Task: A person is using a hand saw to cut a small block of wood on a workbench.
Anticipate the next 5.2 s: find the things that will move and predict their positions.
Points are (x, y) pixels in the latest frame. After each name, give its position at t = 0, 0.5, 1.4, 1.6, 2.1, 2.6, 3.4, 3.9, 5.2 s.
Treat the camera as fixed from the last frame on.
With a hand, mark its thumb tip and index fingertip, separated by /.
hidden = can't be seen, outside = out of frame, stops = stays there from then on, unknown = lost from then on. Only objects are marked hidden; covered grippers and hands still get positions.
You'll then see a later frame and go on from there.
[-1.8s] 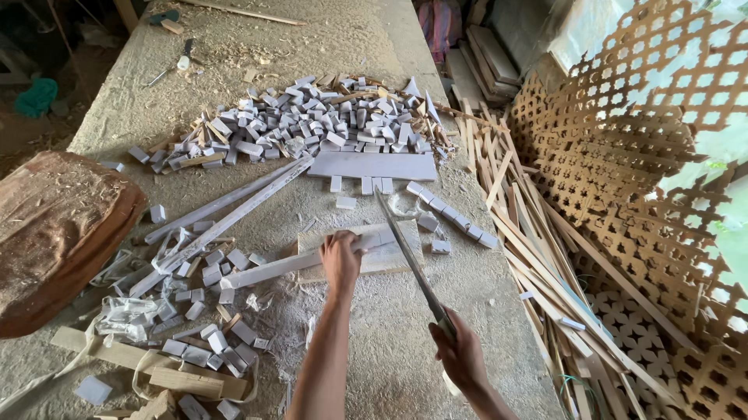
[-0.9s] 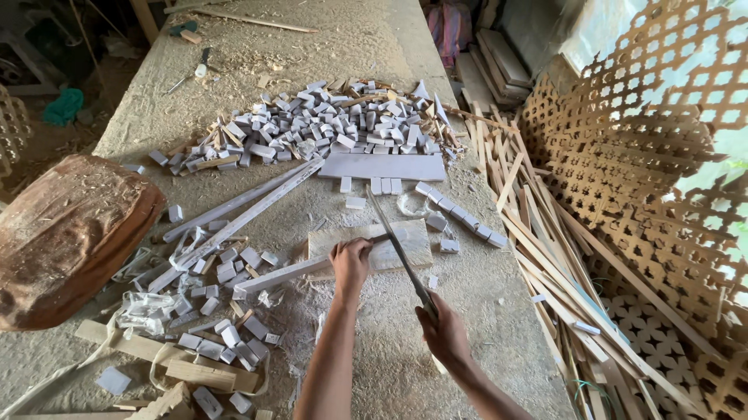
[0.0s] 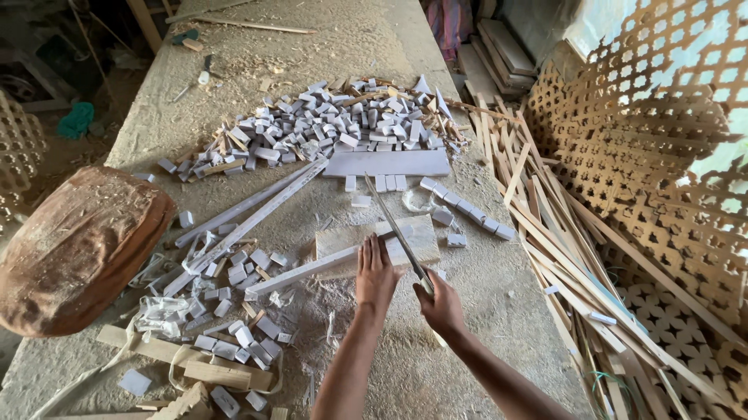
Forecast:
hand saw: (408, 252) (419, 272) (410, 258) (404, 248) (407, 252) (416, 267) (415, 268) (411, 260) (418, 271)
left hand: (404, 270)/(382, 243) (383, 271)/(380, 243) (386, 267)/(378, 241) (387, 269)/(379, 246) (385, 270)/(379, 251) (386, 271)/(379, 245) (385, 271)/(379, 235) (389, 270)/(377, 243) (386, 276)/(382, 270)
right hand: (415, 289)/(416, 271) (431, 315)/(432, 295) (422, 296)/(423, 280) (414, 288)/(414, 269) (421, 297)/(421, 278) (432, 317)/(434, 296) (428, 317)/(432, 298) (426, 304)/(424, 286) (431, 316)/(434, 292)

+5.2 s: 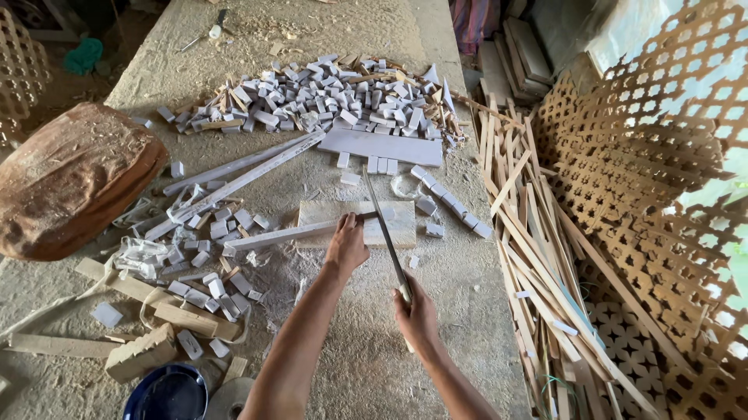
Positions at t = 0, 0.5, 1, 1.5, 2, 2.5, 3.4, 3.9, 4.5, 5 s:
hand saw: (392, 250) (387, 245) (381, 229) (384, 238) (391, 256) (387, 247) (382, 232) (388, 246) (393, 257) (382, 226)
left hand: (363, 251)/(360, 245) (356, 244)/(360, 219) (358, 244)/(360, 221) (361, 249)/(359, 220) (364, 252)/(362, 228) (362, 251)/(359, 223) (373, 250)/(360, 219) (371, 250)/(359, 220) (370, 253)/(361, 212) (366, 249)/(359, 218)
right hand: (396, 293)/(404, 272) (391, 284)/(396, 266) (382, 265)/(386, 249) (388, 277)/(391, 260) (395, 298)/(403, 279) (388, 285)/(392, 267) (385, 275)/(388, 255) (395, 292)/(399, 272) (397, 298)/(405, 280) (384, 265)/(395, 244)

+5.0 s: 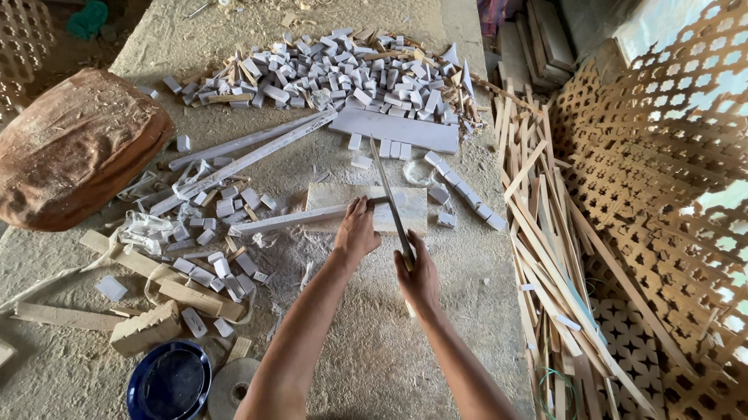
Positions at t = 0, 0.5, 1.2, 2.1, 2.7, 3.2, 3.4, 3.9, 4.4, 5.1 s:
hand saw: (395, 215) (391, 202) (401, 236) (400, 227) (394, 209) (399, 225) (403, 234) (406, 245) (398, 223) (396, 215)
right hand: (395, 255)/(407, 234) (393, 242)/(399, 225) (404, 278)/(409, 256) (400, 268)/(404, 252) (395, 242)/(400, 229) (401, 268)/(404, 250) (404, 280)/(411, 259) (409, 289)/(417, 270) (397, 262)/(401, 244) (396, 255)/(399, 236)

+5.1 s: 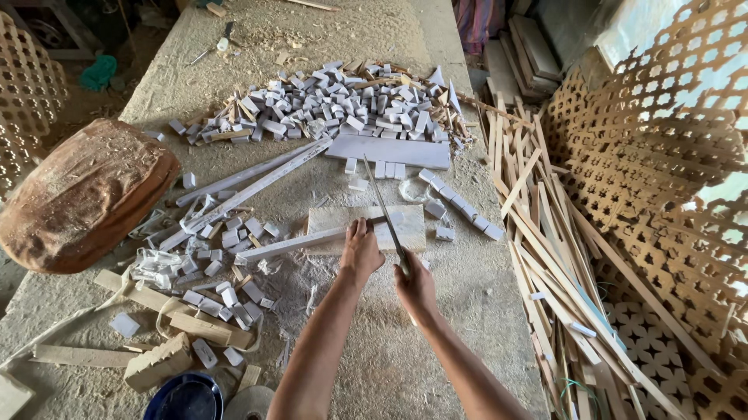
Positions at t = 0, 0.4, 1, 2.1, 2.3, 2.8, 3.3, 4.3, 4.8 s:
hand saw: (392, 231) (400, 254) (397, 247) (390, 230) (390, 229) (390, 228) (393, 236) (400, 252) (395, 240)
right hand: (394, 270)/(396, 251) (407, 295)/(410, 275) (403, 288)/(404, 271) (393, 268)/(396, 252) (394, 269)/(397, 252) (393, 267)/(395, 250) (396, 277)/(399, 261) (408, 296)/(411, 278) (400, 282)/(401, 266)

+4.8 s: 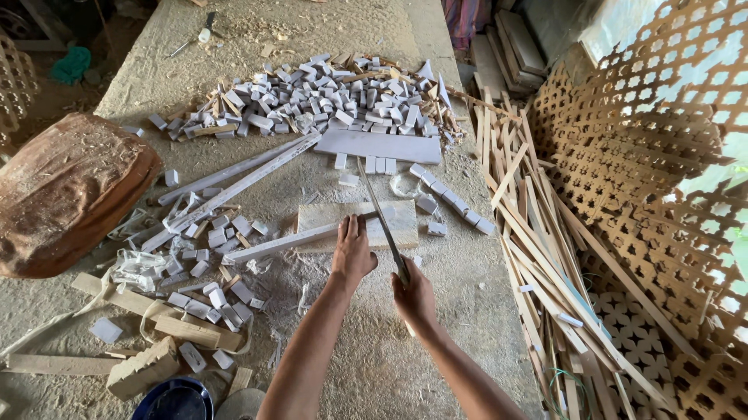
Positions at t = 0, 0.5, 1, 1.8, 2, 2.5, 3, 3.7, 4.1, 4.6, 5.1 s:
hand saw: (388, 237) (383, 224) (386, 227) (396, 250) (393, 245) (383, 221) (384, 224) (396, 257) (395, 249) (387, 230) (381, 222)
right hand: (394, 279)/(395, 263) (389, 262)/(390, 247) (390, 267)/(392, 249) (402, 291)/(409, 272) (400, 289)/(402, 271) (388, 255)/(390, 240) (389, 263)/(391, 247) (403, 298)/(404, 280) (404, 294)/(406, 275) (390, 268)/(393, 253) (385, 256)/(388, 240)

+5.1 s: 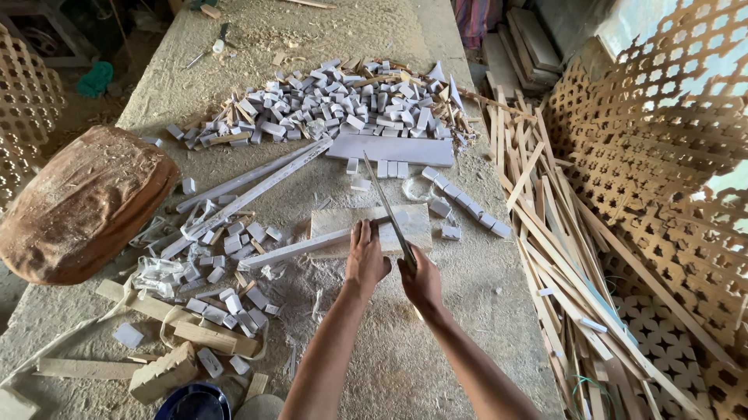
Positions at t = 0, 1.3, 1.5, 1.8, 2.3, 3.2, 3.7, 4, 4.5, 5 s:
hand saw: (395, 228) (415, 266) (411, 258) (404, 243) (395, 225) (414, 266) (419, 270) (423, 273) (422, 266) (411, 247)
long pale lavender wood strip: (317, 243) (316, 242) (316, 242) (316, 243) (317, 242) (317, 242) (318, 247) (319, 258) (327, 244) (324, 243)
left hand: (383, 257)/(375, 225) (384, 258)/(374, 221) (382, 257)/(374, 220) (384, 260)/(374, 226) (386, 259)/(374, 228) (383, 254)/(373, 219) (380, 264)/(375, 228) (371, 249)/(368, 228) (374, 237)/(367, 221) (376, 234)/(367, 221)
right hand: (399, 262)/(401, 246) (424, 310)/(425, 292) (421, 302)/(422, 285) (412, 286)/(413, 266) (399, 263)/(401, 244) (422, 310)/(425, 289) (432, 312)/(433, 294) (437, 323)/(436, 305) (430, 310)/(431, 293) (420, 286)/(421, 270)

